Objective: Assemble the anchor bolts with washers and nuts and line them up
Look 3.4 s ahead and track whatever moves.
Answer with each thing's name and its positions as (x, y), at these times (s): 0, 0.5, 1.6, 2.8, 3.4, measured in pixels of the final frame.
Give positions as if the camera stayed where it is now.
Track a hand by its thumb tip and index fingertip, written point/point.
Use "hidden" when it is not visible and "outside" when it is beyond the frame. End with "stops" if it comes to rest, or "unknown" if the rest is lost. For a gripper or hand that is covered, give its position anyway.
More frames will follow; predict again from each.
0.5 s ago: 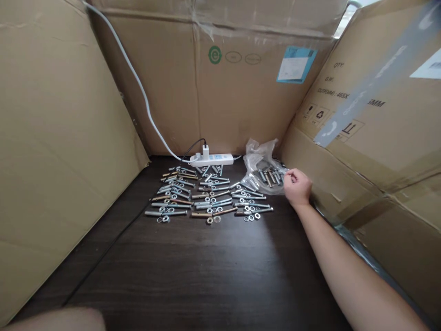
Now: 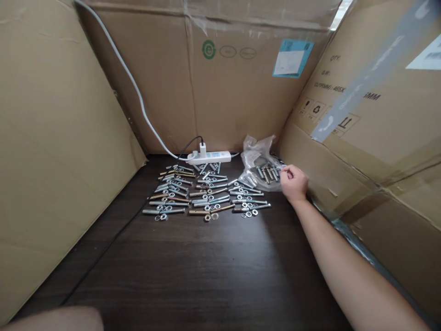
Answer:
right hand: (286, 174)/(282, 176) (273, 176)/(269, 176) (259, 181)/(253, 180) (264, 178)/(257, 179) (269, 172)/(265, 171)

